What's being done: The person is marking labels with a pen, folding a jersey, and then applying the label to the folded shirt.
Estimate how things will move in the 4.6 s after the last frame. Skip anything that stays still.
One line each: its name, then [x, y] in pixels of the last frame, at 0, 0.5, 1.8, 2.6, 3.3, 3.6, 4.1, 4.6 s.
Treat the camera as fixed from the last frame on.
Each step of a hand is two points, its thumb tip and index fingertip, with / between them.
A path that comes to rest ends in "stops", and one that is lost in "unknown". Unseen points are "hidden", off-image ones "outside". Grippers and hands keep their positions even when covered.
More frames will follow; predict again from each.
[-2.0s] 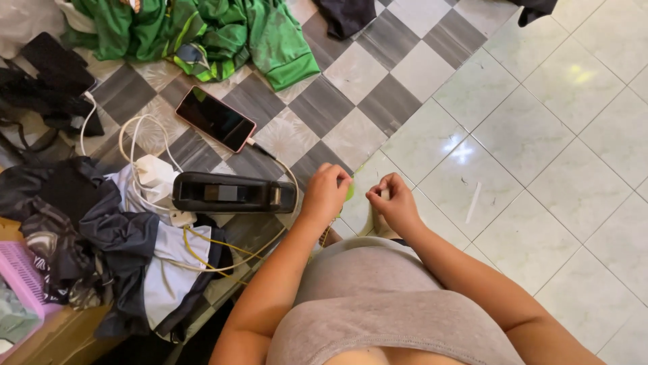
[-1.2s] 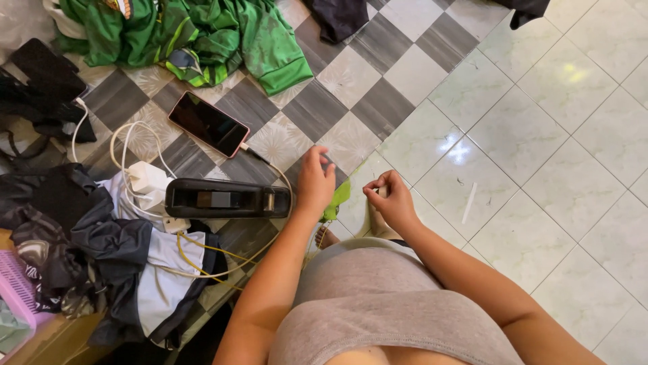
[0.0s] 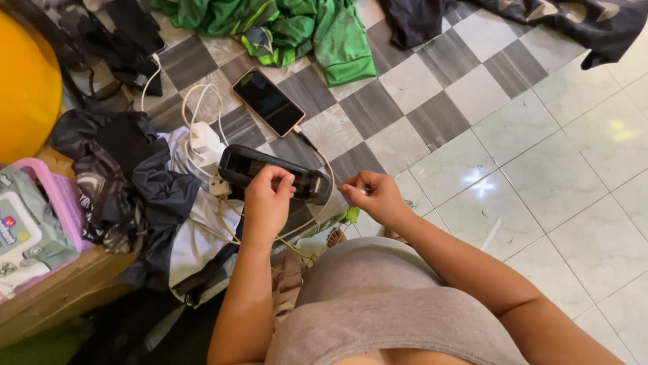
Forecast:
small roll of tape: [366, 191] [355, 186] [415, 200] [406, 213] [355, 197] [352, 193] [344, 188] [378, 191]
left hand: [291, 178]/[290, 180] [294, 182]/[292, 184] [379, 182]/[374, 182] [400, 214]/[391, 183] [314, 191]/[307, 174] [299, 184]/[294, 172] [294, 182]/[291, 169] [337, 198]/[336, 176]
right hand: [343, 189]/[357, 198] [337, 189]/[338, 186] [396, 198]/[409, 201] [388, 219]/[399, 212] [339, 203]/[347, 193] [339, 195]/[349, 196] [328, 188]/[329, 183] [356, 197]/[374, 189]

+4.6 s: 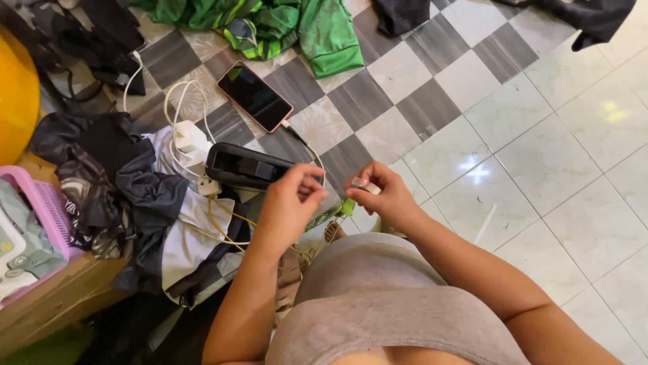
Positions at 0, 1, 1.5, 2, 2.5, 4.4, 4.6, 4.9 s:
small roll of tape: [367, 186] [398, 202] [407, 214] [469, 194] [522, 177] [333, 112] stops
dark gray patterned polo jersey: [402, 13] [402, 13] [402, 13] [402, 13] [402, 13] outside outside outside
left hand: [324, 194]/[322, 173] [357, 168]/[353, 156] [404, 218]/[398, 186] [468, 184]/[479, 176] [542, 163]/[552, 132] outside outside outside
right hand: [344, 193]/[362, 184] [384, 200]/[396, 203] [400, 211]/[406, 205] [476, 190]/[481, 191] [549, 156]/[552, 139] unknown

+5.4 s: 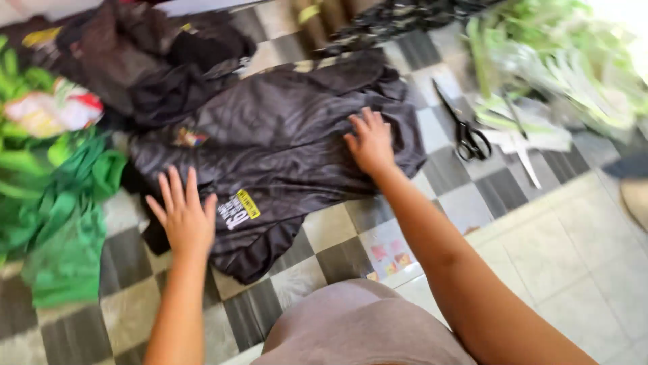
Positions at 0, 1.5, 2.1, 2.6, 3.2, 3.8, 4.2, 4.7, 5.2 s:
dark gray patterned polo jersey: [278, 152] [225, 246] [313, 242] [332, 241] [290, 263] [273, 244] [272, 247] [265, 255] [285, 285]
left hand: [214, 202]/[194, 176] [200, 287]/[191, 275] [278, 280]/[272, 275] [267, 306]/[271, 298] [247, 309]/[249, 321] [299, 335]/[297, 324] [316, 323]/[277, 299] [278, 299]/[279, 297] [286, 289]/[280, 279]
right hand: [348, 142]/[350, 122] [253, 265]/[250, 261] [292, 265]/[279, 260] [293, 232]/[290, 231] [313, 231]/[295, 235] [338, 284]/[322, 293] [311, 293]/[292, 275] [317, 274]/[312, 272] [294, 280]/[287, 268]

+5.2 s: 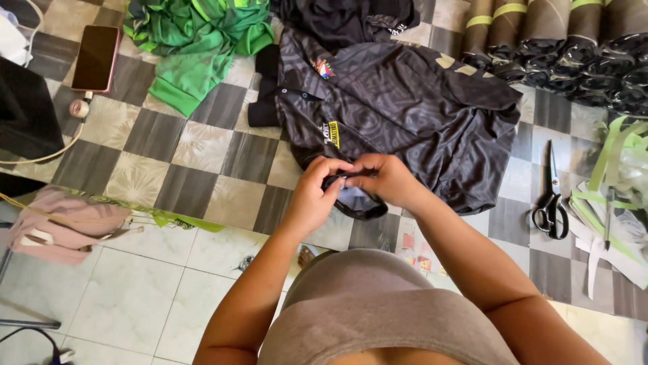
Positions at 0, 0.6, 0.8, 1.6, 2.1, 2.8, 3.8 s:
left hand: [343, 180]/[349, 165] [301, 192]/[306, 191] [319, 228]/[315, 218] [327, 233]/[310, 182] [325, 209]/[319, 202] [324, 219]/[312, 199] [333, 217]/[335, 187]
right hand: [348, 183]/[349, 171] [387, 180]/[381, 175] [379, 207]/[373, 204] [353, 223]/[354, 178] [355, 225]/[358, 177] [353, 220]/[354, 187] [350, 197]/[346, 179]

